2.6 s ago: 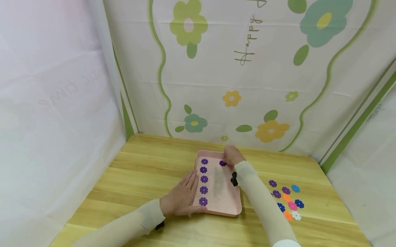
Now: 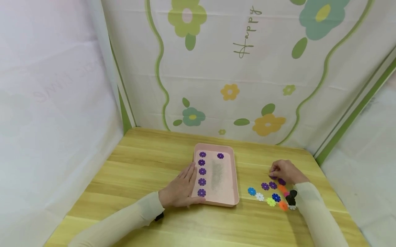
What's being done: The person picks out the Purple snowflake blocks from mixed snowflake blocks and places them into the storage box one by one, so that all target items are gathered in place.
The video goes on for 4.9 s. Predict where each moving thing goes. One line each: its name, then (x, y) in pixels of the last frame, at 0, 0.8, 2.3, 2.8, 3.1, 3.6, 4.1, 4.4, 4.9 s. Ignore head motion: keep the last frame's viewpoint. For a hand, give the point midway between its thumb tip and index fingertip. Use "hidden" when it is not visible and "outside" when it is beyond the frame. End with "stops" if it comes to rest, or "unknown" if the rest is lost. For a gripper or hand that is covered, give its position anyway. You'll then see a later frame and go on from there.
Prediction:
purple snowflake block: (273, 177) (256, 168) (221, 164) stops
right hand: (272, 176) (261, 168) (223, 162) (227, 160) (237, 162) (260, 178) (265, 190) (263, 189) (264, 185)

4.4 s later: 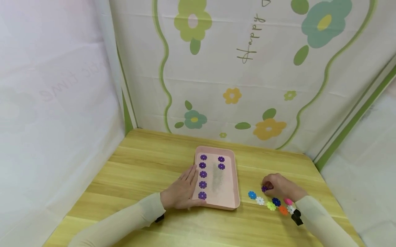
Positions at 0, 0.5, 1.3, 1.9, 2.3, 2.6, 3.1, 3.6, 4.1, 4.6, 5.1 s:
purple snowflake block: (265, 189) (263, 187) (233, 173) (222, 174) stops
right hand: (264, 193) (264, 188) (235, 172) (223, 173) (221, 173) (224, 170) (250, 169) (280, 180) (286, 187) stops

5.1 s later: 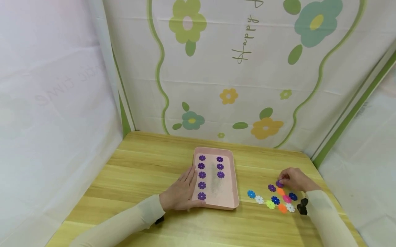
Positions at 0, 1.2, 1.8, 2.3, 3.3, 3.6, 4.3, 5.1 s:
purple snowflake block: (280, 183) (229, 175) (222, 183) stops
purple snowflake block: (272, 188) (272, 188) (272, 188) (272, 188) (272, 188) (272, 188) (271, 186) (262, 184)
right hand: (282, 184) (230, 174) (222, 182) (222, 181) (267, 186) (275, 191) (272, 191) (264, 184)

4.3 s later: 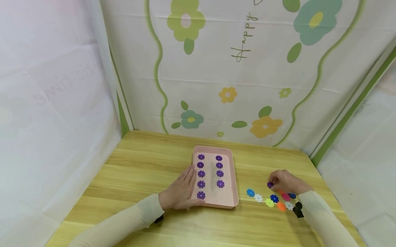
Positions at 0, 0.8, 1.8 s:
purple snowflake block: (270, 185) (261, 183) (224, 192)
right hand: (272, 190) (263, 182) (225, 191)

